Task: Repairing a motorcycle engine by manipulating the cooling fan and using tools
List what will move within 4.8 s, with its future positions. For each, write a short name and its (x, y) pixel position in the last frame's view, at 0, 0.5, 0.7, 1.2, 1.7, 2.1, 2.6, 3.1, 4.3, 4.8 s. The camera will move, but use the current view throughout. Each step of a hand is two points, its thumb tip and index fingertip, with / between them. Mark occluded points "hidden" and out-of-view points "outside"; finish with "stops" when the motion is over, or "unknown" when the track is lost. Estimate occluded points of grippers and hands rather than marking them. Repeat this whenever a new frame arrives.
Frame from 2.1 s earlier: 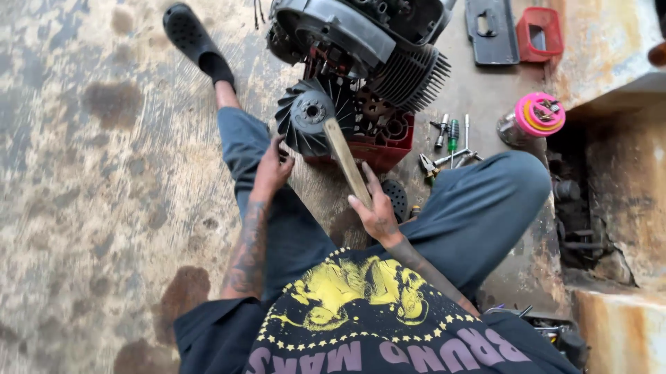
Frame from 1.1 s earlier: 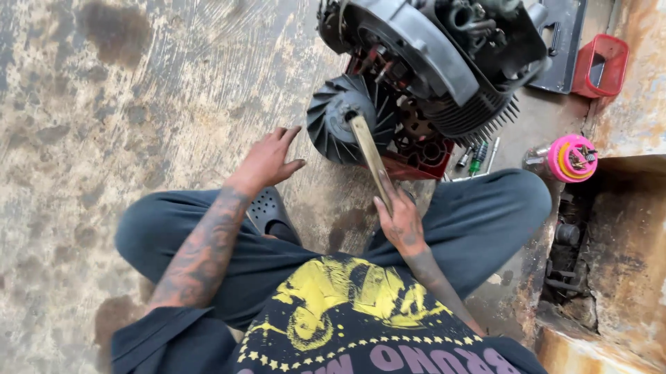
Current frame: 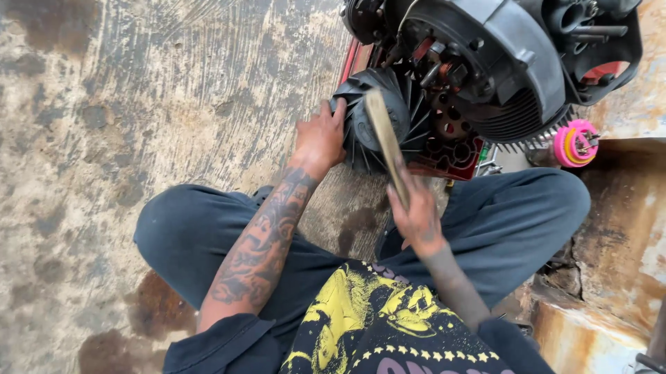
wooden-handled wire brush: (388, 145) (377, 117) (398, 185) (392, 153) (402, 170) (403, 162) (409, 168) (438, 173) (411, 111) (410, 144)
black finned cooling fan: (380, 121) (377, 115) (377, 120) (377, 124) (411, 119) (426, 127) (436, 130) (434, 122) (387, 112) (388, 112)
left hand: (339, 151)/(337, 101) (336, 153)/(334, 97) (334, 149)/(334, 99) (335, 147)/(337, 86) (408, 149)/(396, 100) (417, 144)/(406, 94) (422, 149)/(417, 101) (429, 147)/(417, 97) (358, 139)/(357, 80) (352, 132)/(357, 83)
right hand: (389, 186)/(392, 159) (380, 163)/(385, 133) (397, 222)/(404, 194) (394, 196)/(402, 170) (394, 226)/(414, 193) outside outside (456, 238)/(472, 203) (413, 153)/(417, 122) (408, 181)/(420, 156)

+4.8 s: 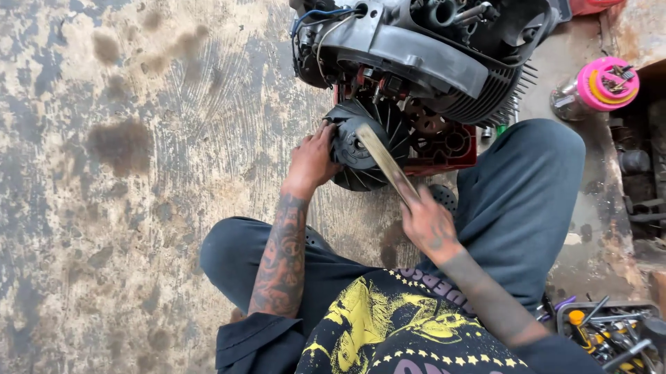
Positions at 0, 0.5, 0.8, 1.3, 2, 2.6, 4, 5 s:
wooden-handled wire brush: (389, 168) (393, 189) (362, 137) (357, 145) (342, 152) (348, 149) (365, 149) (391, 168)
left hand: (340, 170)/(332, 127) (329, 164)/(325, 131) (327, 161)/(326, 138) (322, 164)/(324, 151) (318, 151)/(321, 150) (320, 153)/(320, 150) (334, 157)/(328, 147) (326, 170)/(321, 140)
right hand: (397, 203)/(403, 177) (405, 229)/(400, 198) (379, 180)/(371, 145) (371, 186)/(365, 152) (363, 196)/(353, 164) (368, 184)/(358, 153) (376, 193)/(376, 163) (404, 206)/(402, 176)

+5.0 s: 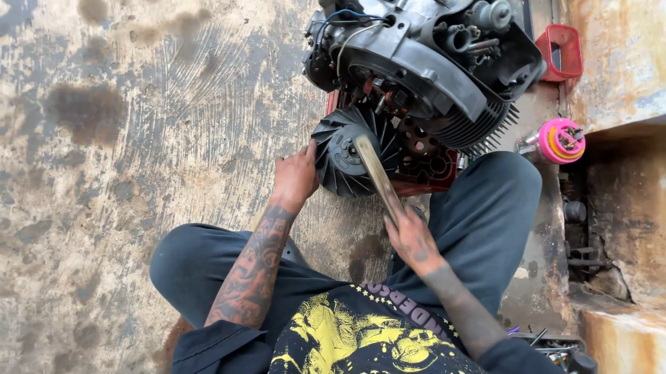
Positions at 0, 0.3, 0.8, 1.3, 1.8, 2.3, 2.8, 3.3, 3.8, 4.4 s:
wooden-handled wire brush: (378, 179) (368, 148) (357, 142) (362, 176) (368, 202) (341, 167) (333, 154) (353, 172) (365, 196) (362, 197)
right hand: (386, 216)/(387, 188) (375, 187)/(377, 156) (363, 173)/(364, 150) (368, 204)/(370, 182) (370, 237)/(373, 210) (353, 201)/(352, 175) (340, 187)/(342, 165) (362, 205)/(362, 182) (371, 230)/(373, 204) (368, 231)/(370, 207)

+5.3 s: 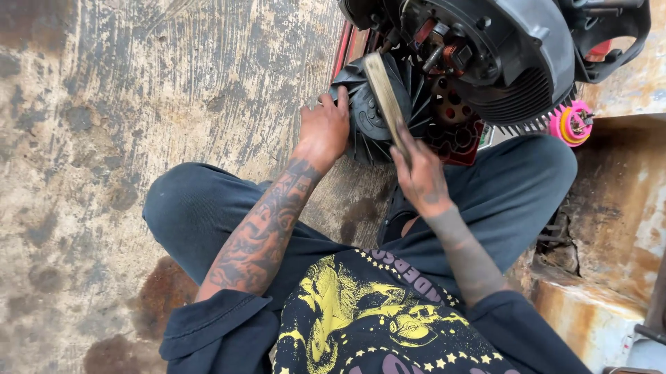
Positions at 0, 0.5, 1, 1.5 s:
wooden-handled wire brush: (387, 105) (398, 152) (392, 168) (385, 115)
left hand: (336, 113)/(339, 87) (337, 114)/(338, 85) (340, 112)/(343, 83) (337, 128)/(339, 84)
right hand: (391, 150)/(396, 122) (400, 190)/(406, 162) (393, 206)/(398, 176) (393, 159)/(395, 130)

